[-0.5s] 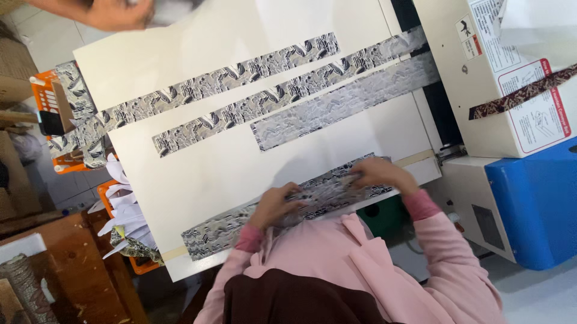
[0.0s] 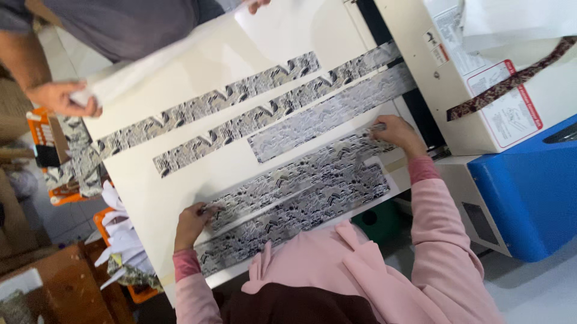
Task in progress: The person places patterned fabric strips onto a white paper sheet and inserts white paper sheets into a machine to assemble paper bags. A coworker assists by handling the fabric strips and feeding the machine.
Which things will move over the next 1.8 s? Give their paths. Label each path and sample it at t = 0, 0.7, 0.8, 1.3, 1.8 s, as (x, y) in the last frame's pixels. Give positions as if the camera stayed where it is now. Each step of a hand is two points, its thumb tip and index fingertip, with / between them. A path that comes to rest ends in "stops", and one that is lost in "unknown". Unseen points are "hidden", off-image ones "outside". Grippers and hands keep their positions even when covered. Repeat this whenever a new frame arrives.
long white paper strip: (521, 22) (564, 4) (568, 8) (452, 105) (343, 154)
left hand: (214, 211)/(211, 208) (197, 219)/(182, 215) (205, 209)/(193, 204) (342, 151)/(346, 145) (252, 195)/(252, 192)
right hand: (373, 136)/(375, 127) (525, 28)/(530, 26) (531, 34)/(533, 32) (362, 158)/(365, 153) (424, 117)/(425, 114)

